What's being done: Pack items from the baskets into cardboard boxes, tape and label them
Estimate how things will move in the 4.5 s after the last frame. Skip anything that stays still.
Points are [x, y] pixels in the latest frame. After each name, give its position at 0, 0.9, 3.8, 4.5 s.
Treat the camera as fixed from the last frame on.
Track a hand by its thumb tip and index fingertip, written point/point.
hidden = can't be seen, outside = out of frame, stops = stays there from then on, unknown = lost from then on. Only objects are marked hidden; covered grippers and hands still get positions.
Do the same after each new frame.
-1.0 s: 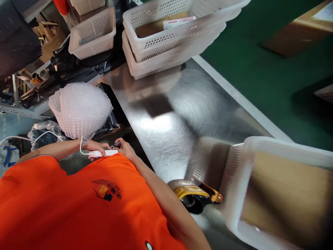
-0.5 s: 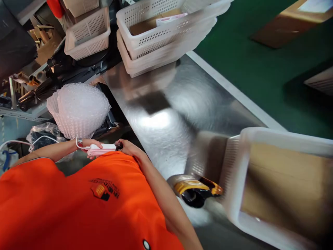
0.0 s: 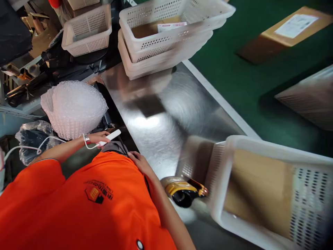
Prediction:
white power bank with cable: [109, 138] [135, 116] [133, 119] [133, 119]
left hand: [111, 141]/[111, 136] [134, 125]/[135, 113] [128, 157]/[123, 158] [112, 152]/[113, 146]
right hand: [127, 153]/[127, 155] [141, 163]/[137, 164] [143, 162]/[141, 158] [120, 152]/[116, 153]

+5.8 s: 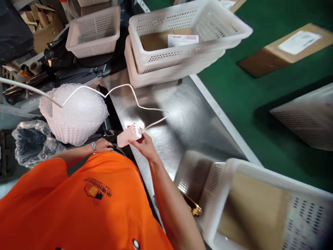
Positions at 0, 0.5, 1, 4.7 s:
white power bank with cable: [129, 135] [122, 153] [123, 165] [122, 165]
left hand: [112, 149]/[114, 150] [113, 153]/[114, 153] [117, 152]/[121, 149] [118, 165]/[126, 151]
right hand: [128, 139]/[130, 126] [120, 157]/[119, 144] [121, 171]/[115, 160] [124, 171]/[119, 163]

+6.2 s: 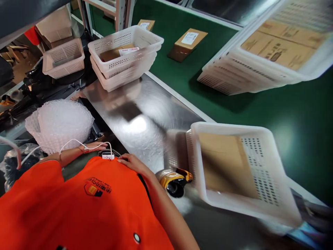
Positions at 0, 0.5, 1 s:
right hand: [117, 159]/[115, 158] [119, 157]/[116, 156] [127, 152]/[125, 156]

